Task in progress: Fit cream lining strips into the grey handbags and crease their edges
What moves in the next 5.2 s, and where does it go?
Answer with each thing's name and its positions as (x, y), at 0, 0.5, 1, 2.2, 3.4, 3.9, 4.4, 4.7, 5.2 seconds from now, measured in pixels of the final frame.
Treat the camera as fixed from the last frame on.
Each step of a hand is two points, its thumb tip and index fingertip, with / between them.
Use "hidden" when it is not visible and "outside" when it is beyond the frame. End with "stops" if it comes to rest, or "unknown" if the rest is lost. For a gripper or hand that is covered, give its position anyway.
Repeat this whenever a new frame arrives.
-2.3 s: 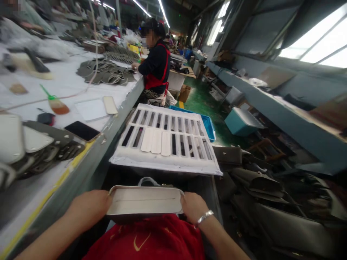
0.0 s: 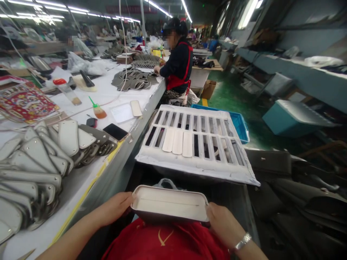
grey handbag with cream lining: (170, 205) (170, 205) (170, 204) (174, 205) (171, 206) (169, 205) (167, 205) (171, 213) (169, 212)
left hand: (137, 193)/(133, 209) (136, 197)/(132, 207) (132, 189)/(131, 205) (157, 204)/(155, 203) (157, 194)/(159, 187) (143, 197)/(139, 200) unknown
right hand: (210, 213)/(206, 217) (211, 213)/(207, 216) (207, 204)/(208, 217) (209, 207)/(210, 218) (199, 205)/(206, 214) (199, 206)/(205, 216) (204, 205)/(206, 202) (202, 201)/(199, 196) (204, 215)/(200, 208)

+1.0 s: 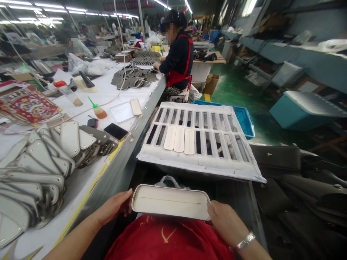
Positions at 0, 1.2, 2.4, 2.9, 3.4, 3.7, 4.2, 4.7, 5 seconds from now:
grey handbag with cream lining: (171, 203) (175, 204) (171, 205) (170, 204) (168, 204) (171, 212) (170, 210) stops
left hand: (132, 189)/(132, 204) (157, 203)/(155, 201) (156, 193)/(158, 186) (143, 196)/(139, 199) unknown
right hand: (209, 203)/(210, 215) (210, 205)/(212, 216) (201, 204)/(208, 213) (201, 205)/(207, 215) (206, 204)/(208, 201) (204, 200)/(200, 195) (205, 214)/(202, 206) (196, 200)/(192, 198) (188, 198)/(183, 193)

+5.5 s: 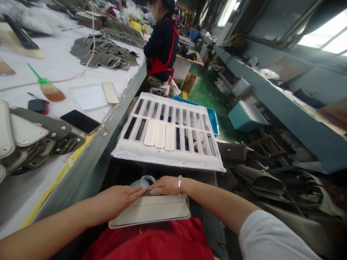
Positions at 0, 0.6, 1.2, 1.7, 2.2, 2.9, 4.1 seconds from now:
grey handbag with cream lining: (150, 209) (153, 207) (147, 206) (148, 206) (148, 207) (146, 203) (146, 199)
left hand: (128, 200)/(147, 192) (112, 207)/(131, 192) (168, 226)/(170, 221) (166, 225)/(172, 221) (167, 223)/(170, 222) (167, 217)/(166, 219) (150, 208)/(148, 212)
right hand: (152, 194)/(145, 193) (133, 195)/(131, 194) (188, 227)/(186, 222) (188, 224)/(183, 223) (187, 222)/(184, 223) (177, 208)/(172, 226) unknown

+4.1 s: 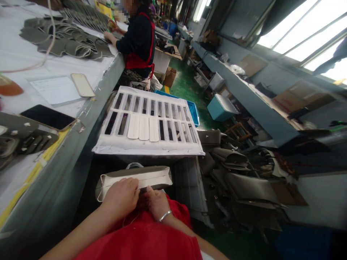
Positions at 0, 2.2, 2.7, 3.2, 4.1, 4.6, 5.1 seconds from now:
grey handbag with cream lining: (134, 183) (142, 183) (138, 186) (138, 186) (138, 188) (137, 188) (137, 194)
yellow forked creasing tool: hidden hidden outside (171, 226) (183, 165) (179, 159) (179, 160)
left hand: (137, 188)/(136, 192) (84, 216)/(88, 191) unknown

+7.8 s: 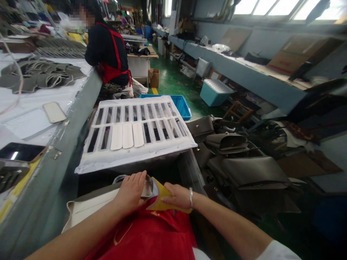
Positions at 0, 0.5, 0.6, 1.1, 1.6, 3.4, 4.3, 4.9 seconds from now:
grey handbag with cream lining: (108, 204) (104, 202) (103, 201) (101, 202) (101, 201) (101, 205) (103, 199) (117, 198)
yellow forked creasing tool: (164, 199) (159, 194) (158, 192) (155, 191) (155, 192) (141, 170) (77, 180) (68, 189)
left hand: (146, 195)/(146, 173) (141, 192)/(147, 168) (141, 192)/(147, 168) (138, 195)/(146, 169) (136, 195)/(146, 171) (138, 204)/(138, 181) (39, 214)/(78, 195) (68, 220)/(80, 209)
right hand: (162, 202)/(164, 195) (152, 195)/(154, 191) (151, 194)/(153, 190) (148, 192)/(149, 190) (148, 192)/(150, 190) (135, 167)/(137, 167) (49, 192)/(72, 184) (38, 215)/(62, 201)

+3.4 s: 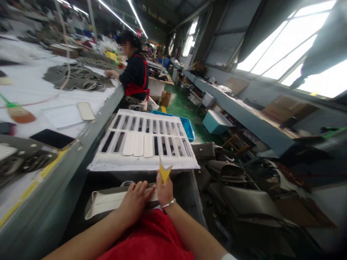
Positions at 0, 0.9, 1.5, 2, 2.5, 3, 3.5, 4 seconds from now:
grey handbag with cream lining: (124, 201) (128, 196) (134, 200) (133, 200) (127, 192) (127, 192) (122, 199) (123, 210)
yellow forked creasing tool: (164, 178) (107, 174) (98, 180) (108, 182) (120, 182) (123, 182) (139, 191) (133, 227)
left hand: (155, 209)/(157, 187) (75, 197)/(102, 188) (89, 210)/(96, 203) (94, 209)/(98, 201) (100, 188)/(107, 184) (102, 188)/(108, 183) (100, 188)/(109, 188) (88, 196)/(102, 192)
right hand: (161, 173)/(159, 174) (86, 179)/(101, 177) (76, 197)/(90, 190) (83, 193)/(98, 189) (98, 186)/(108, 187) (103, 185)/(114, 185) (133, 184)/(138, 188) (131, 212)/(136, 217)

